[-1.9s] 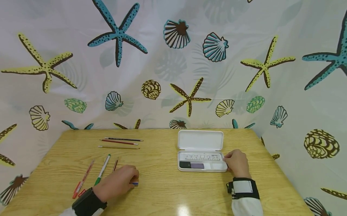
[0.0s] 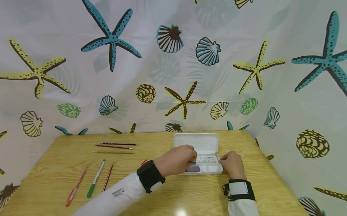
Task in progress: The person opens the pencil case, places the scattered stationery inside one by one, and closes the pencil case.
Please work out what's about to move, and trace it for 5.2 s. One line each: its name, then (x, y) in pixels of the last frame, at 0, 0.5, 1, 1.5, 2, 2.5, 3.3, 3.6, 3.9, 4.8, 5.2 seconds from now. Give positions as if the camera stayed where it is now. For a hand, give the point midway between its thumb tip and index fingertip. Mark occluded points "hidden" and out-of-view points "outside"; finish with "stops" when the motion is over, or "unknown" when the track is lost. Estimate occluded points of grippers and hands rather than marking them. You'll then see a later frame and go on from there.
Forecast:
orange and blue eraser: (192, 161) (203, 156) (212, 161) (217, 166) hidden hidden (217, 170) (217, 170) (216, 170) (214, 168) (214, 168)
left hand: (193, 160) (203, 155) (210, 158) (215, 162) (215, 163) (214, 164) (212, 166) (213, 166) (214, 166) (210, 165) (191, 157)

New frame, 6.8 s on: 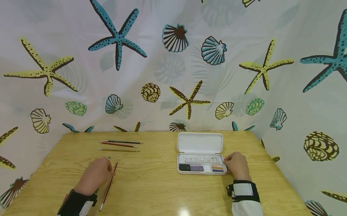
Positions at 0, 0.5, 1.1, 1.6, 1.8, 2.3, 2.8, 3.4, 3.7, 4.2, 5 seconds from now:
red and black striped pencil: (109, 186) (109, 186) (109, 186) (114, 173) (115, 173) (123, 166) (144, 150) (179, 148) (193, 151) (208, 157) (211, 161)
left hand: (117, 172) (118, 175) (115, 175) (114, 174) (115, 174) (124, 167) (144, 152) (174, 148) (187, 151) (202, 155) (206, 159)

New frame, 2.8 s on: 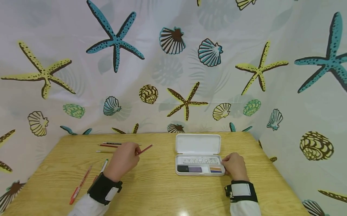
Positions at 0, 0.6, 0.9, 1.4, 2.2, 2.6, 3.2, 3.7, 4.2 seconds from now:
red and black striped pencil: (142, 151) (177, 148) (191, 152) (206, 157) (209, 161) (208, 163) (209, 163) (200, 163) (200, 163)
left hand: (142, 153) (172, 149) (185, 151) (200, 156) (204, 159) (203, 160) (202, 161) stops

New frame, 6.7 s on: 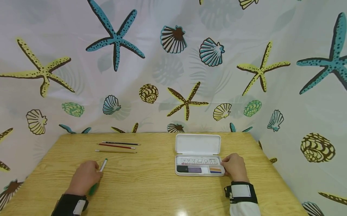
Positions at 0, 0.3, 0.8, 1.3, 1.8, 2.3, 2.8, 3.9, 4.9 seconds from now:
white marker with green cap: (101, 170) (101, 170) (102, 169) (102, 169) (103, 168) (111, 161) (135, 149) (185, 144) (206, 156)
left hand: (104, 168) (105, 169) (105, 170) (105, 170) (105, 170) (113, 161) (137, 148) (181, 144) (199, 154)

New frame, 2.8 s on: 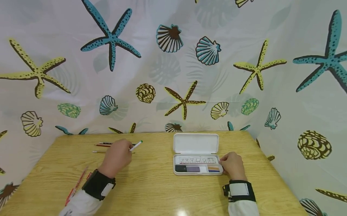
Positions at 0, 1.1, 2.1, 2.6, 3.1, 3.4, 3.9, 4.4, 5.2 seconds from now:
white marker with green cap: (132, 149) (182, 144) (203, 155) (203, 158) (203, 160) (204, 160) (204, 161) (205, 161) (196, 161)
left hand: (135, 149) (178, 143) (197, 153) (197, 156) (199, 157) (200, 157) (200, 157) (200, 157) (199, 155)

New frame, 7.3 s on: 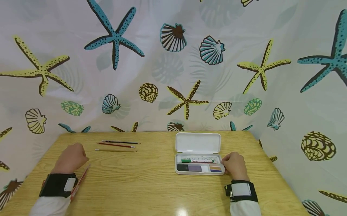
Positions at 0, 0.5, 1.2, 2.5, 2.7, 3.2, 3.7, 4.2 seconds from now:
red ballpoint pen: (80, 182) (80, 182) (80, 182) (85, 171) (86, 171) (87, 170) (90, 165) (105, 150)
left hand: (89, 158) (89, 166) (91, 169) (91, 170) (91, 169) (92, 168) (94, 163) (106, 153)

